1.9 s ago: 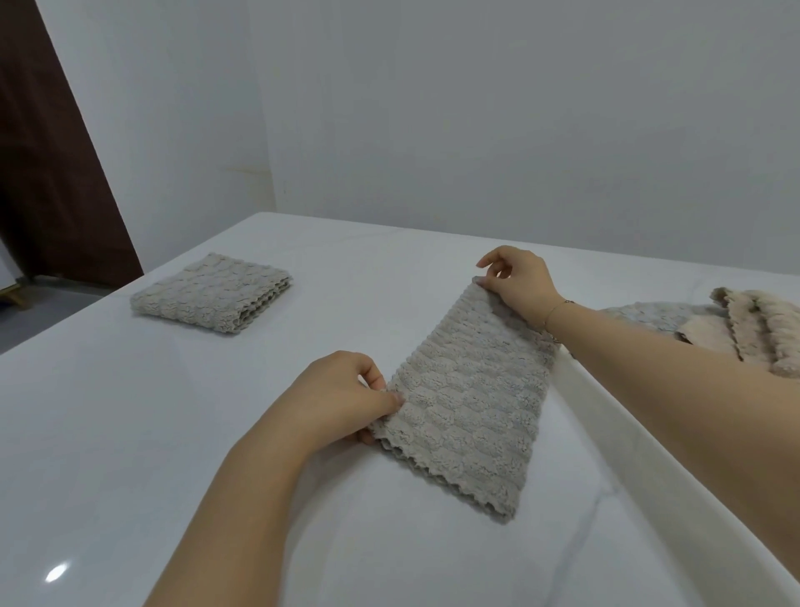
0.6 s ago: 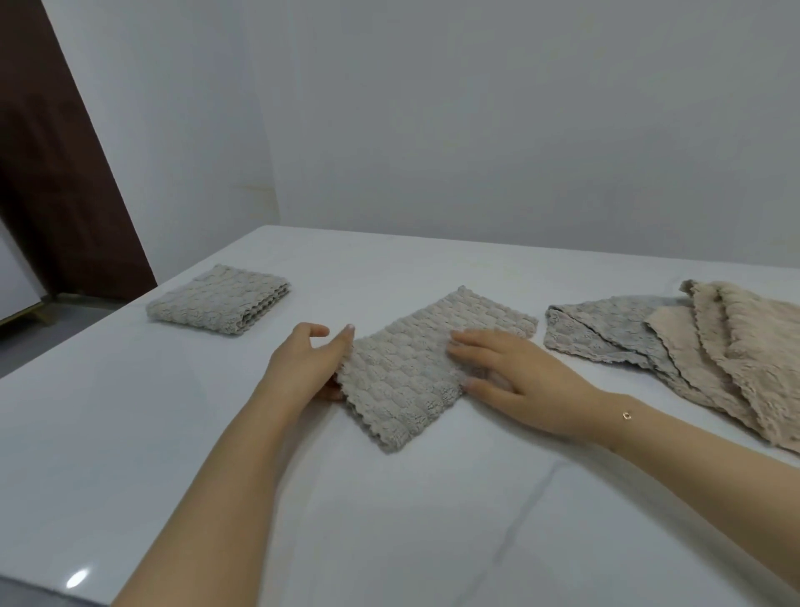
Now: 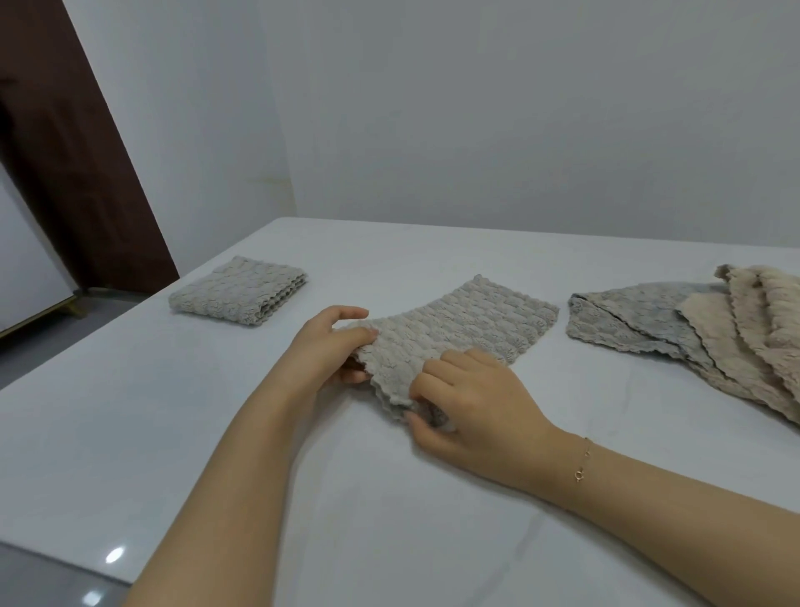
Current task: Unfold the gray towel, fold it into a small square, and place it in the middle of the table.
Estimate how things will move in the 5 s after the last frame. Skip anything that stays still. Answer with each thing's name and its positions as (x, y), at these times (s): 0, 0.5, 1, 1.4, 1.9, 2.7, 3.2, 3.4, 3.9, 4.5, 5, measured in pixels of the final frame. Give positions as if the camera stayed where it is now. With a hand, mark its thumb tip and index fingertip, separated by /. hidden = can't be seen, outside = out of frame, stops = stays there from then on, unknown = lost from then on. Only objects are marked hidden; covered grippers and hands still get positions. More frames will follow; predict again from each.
gray textured towel: (450, 340) (468, 352) (466, 354) (460, 349) (455, 370) (465, 350) (461, 350) (461, 350) (460, 351) (476, 350) (474, 354)
left hand: (377, 330)/(376, 313) (407, 374)/(417, 346) (410, 319)/(405, 327) (417, 310)/(389, 340) (418, 317)/(427, 334) (434, 360)/(433, 363) (426, 362)/(399, 368) (425, 364)/(395, 363) (414, 340)/(387, 334) (483, 334)/(478, 312) (484, 345)/(479, 309)
right hand: (409, 414)/(428, 407) (485, 360)/(495, 377) (494, 389)/(480, 335) (493, 366)/(505, 365) (518, 341)/(520, 340) (505, 308)/(488, 306) (462, 307)/(464, 310) (460, 309)/(463, 308) (500, 295)/(501, 286) (514, 366)/(520, 375) (505, 387)/(527, 401)

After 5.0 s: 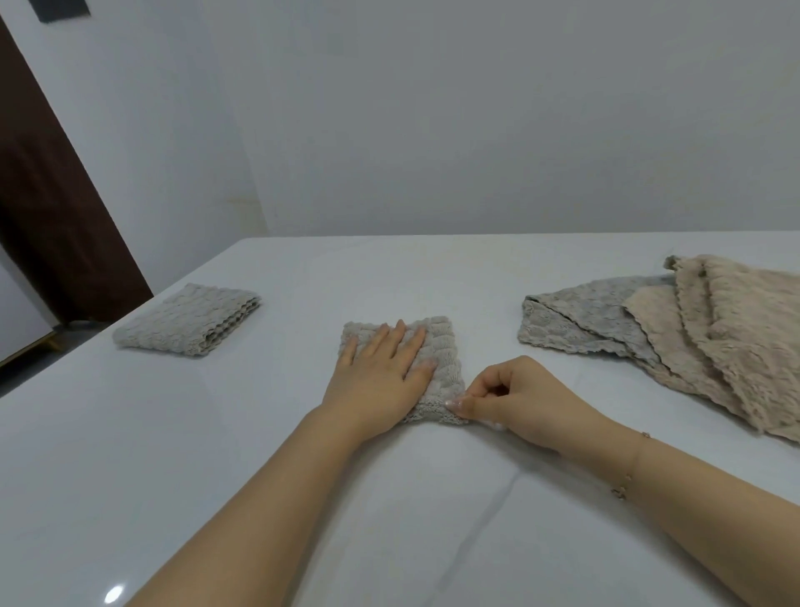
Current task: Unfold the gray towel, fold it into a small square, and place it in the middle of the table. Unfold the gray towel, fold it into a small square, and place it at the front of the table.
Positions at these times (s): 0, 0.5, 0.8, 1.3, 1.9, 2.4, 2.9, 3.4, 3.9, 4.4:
gray textured towel: (415, 369) (414, 370) (407, 372) (404, 368) (402, 346) (404, 288) (406, 253) stops
left hand: (427, 359)/(424, 322) (383, 336)/(385, 308) (385, 356)/(382, 323) (348, 331)/(335, 348) (372, 318)/(348, 302) (372, 272)/(347, 253) (376, 252)/(352, 229) (374, 251)/(367, 246) (374, 251)/(362, 236) (401, 300)/(392, 278)
right hand: (443, 402)/(468, 414) (449, 338)/(441, 313) (416, 364)/(421, 325) (459, 336)/(460, 365) (438, 327)/(453, 305) (432, 266)/(445, 254) (431, 235)/(442, 231) (434, 237)/(444, 234) (441, 234)/(449, 232) (451, 286)/(445, 279)

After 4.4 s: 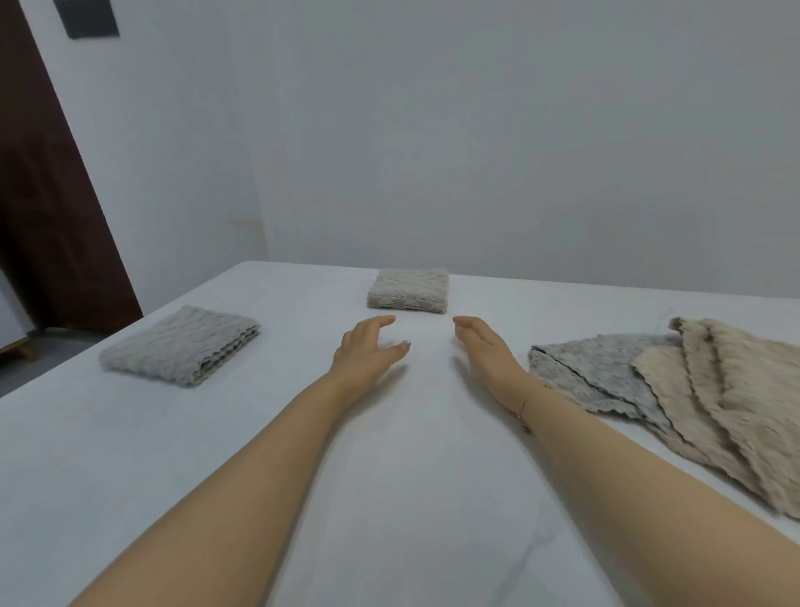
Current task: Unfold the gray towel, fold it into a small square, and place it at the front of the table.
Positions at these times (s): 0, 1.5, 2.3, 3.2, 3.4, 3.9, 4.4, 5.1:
gray textured towel: (594, 370) (572, 365) (525, 359) (415, 385) (397, 387) (413, 392) (423, 385) (402, 406)
left hand: (407, 339)/(398, 315) (536, 346)/(534, 357) (503, 338)/(490, 321) (381, 406)/(383, 406) (344, 399)/(350, 389) (321, 370)/(309, 399) (345, 415)/(343, 411) (358, 383)/(329, 415)
right hand: (458, 328)/(452, 320) (620, 377)/(618, 352) (596, 357)/(584, 332) (497, 426)/(468, 386) (503, 415)/(477, 384) (506, 379)/(493, 382) (519, 360)/(509, 373) (522, 354)/(509, 363)

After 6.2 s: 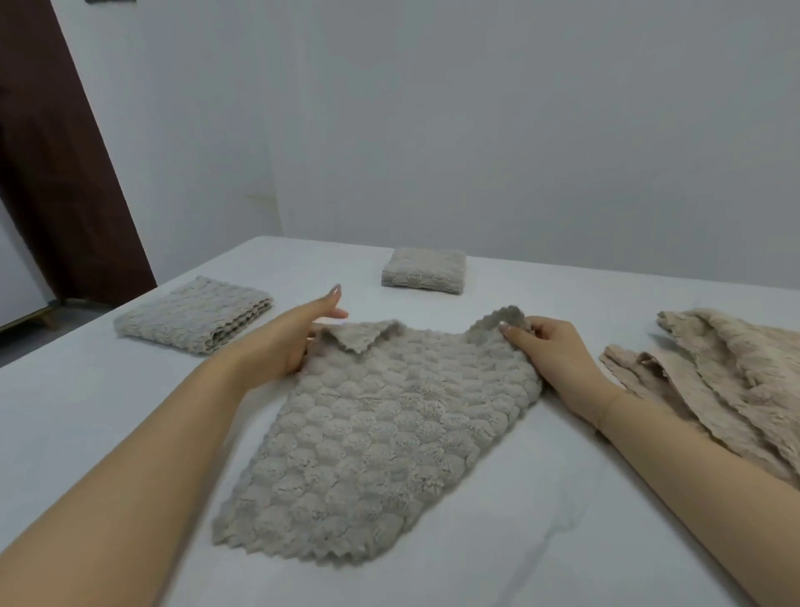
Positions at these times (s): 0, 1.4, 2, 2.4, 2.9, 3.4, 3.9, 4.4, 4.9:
gray textured towel: (381, 423) (389, 415) (408, 405) (413, 406) (402, 388) (387, 377) (379, 372) (376, 381) (388, 389)
left hand: (349, 293)/(357, 323) (364, 349)/(358, 324) (398, 363)/(392, 329) (393, 513)/(412, 445) (364, 385)/(365, 381) (340, 362)/(335, 366) (351, 403)/(348, 370) (349, 407)/(356, 392) (348, 406)/(351, 393)
right hand: (501, 323)/(500, 341) (506, 324)/(515, 344) (522, 317)/(525, 311) (505, 426)/(497, 414) (496, 439)/(477, 412) (400, 438)/(416, 401) (402, 401)/(411, 399) (450, 327)/(446, 355) (460, 356)/(465, 341)

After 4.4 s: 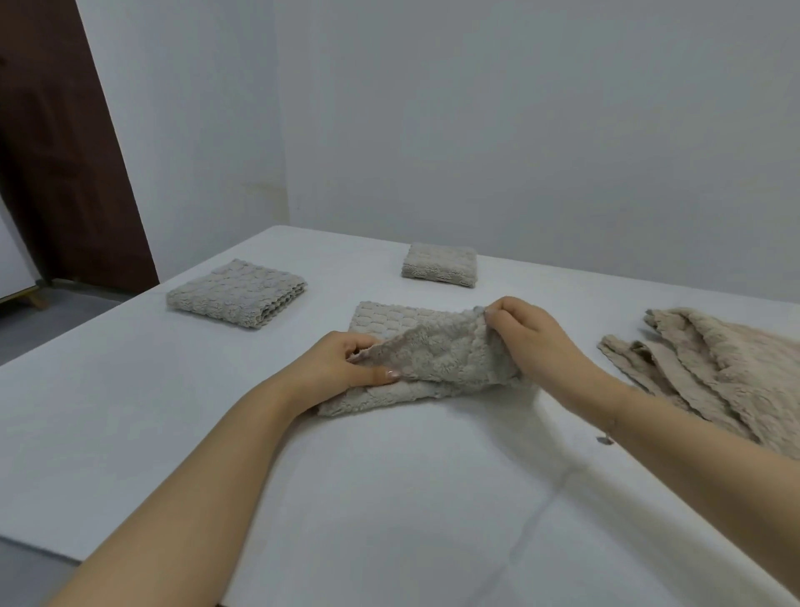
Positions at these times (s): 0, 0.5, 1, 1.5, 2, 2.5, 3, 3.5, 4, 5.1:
gray textured towel: (422, 354) (432, 361) (435, 362) (470, 383) (496, 422) (532, 470) (496, 423) (482, 423) (484, 425) (491, 421)
left hand: (400, 375)/(403, 363) (401, 373)/(398, 365) (395, 378)/(389, 368) (393, 386)/(391, 377) (362, 427)/(372, 445) (388, 433)/(400, 452) (424, 345)/(399, 366) (401, 345)/(384, 361) (401, 344)/(381, 364) (490, 409)/(476, 363)
right hand: (487, 311)/(483, 334) (495, 334)/(495, 324) (501, 364)/(524, 383) (584, 422)/(595, 463) (620, 470)/(599, 475) (667, 457)/(707, 480) (609, 387)/(622, 413) (576, 381)/(605, 405) (584, 378)/(610, 411) (508, 415)/(506, 365)

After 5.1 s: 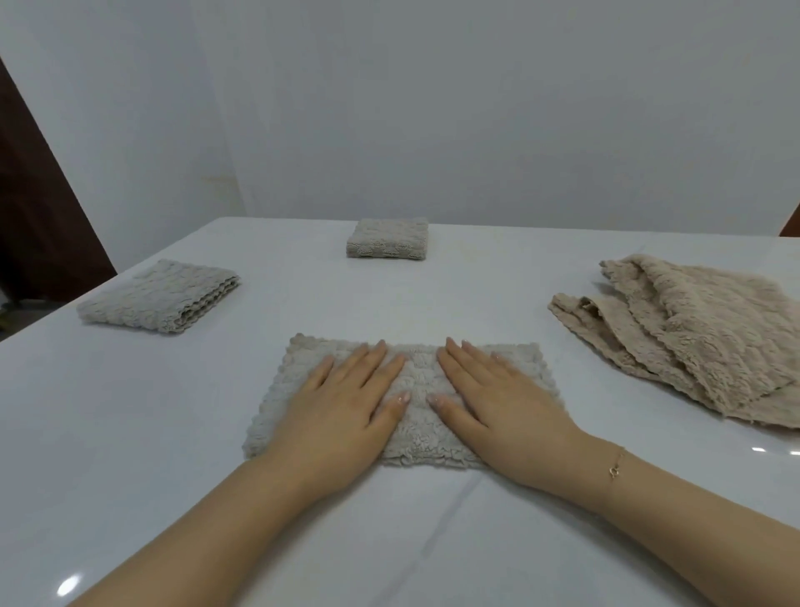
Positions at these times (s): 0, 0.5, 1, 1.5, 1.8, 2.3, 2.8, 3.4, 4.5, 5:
gray textured towel: (418, 400) (412, 403) (419, 398) (424, 400) (418, 412) (435, 393) (363, 398) (356, 404) (373, 408) (379, 408)
left hand: (405, 390)/(403, 340) (338, 373)/(333, 333) (565, 466)/(541, 439) (567, 428)/(550, 435) (569, 430)/(561, 440) (390, 359)/(402, 373) (293, 375)/(283, 371) (247, 368)/(259, 387) (410, 425)/(350, 347) (417, 352)/(402, 313)
right hand: (433, 393)/(437, 338) (498, 403)/(503, 340) (570, 362)/(546, 344) (575, 381)/(557, 352) (577, 430)/(538, 385) (490, 337)/(475, 322) (353, 335)/(353, 336) (335, 345)/(349, 346) (402, 384)/(374, 354) (444, 344)/(438, 359)

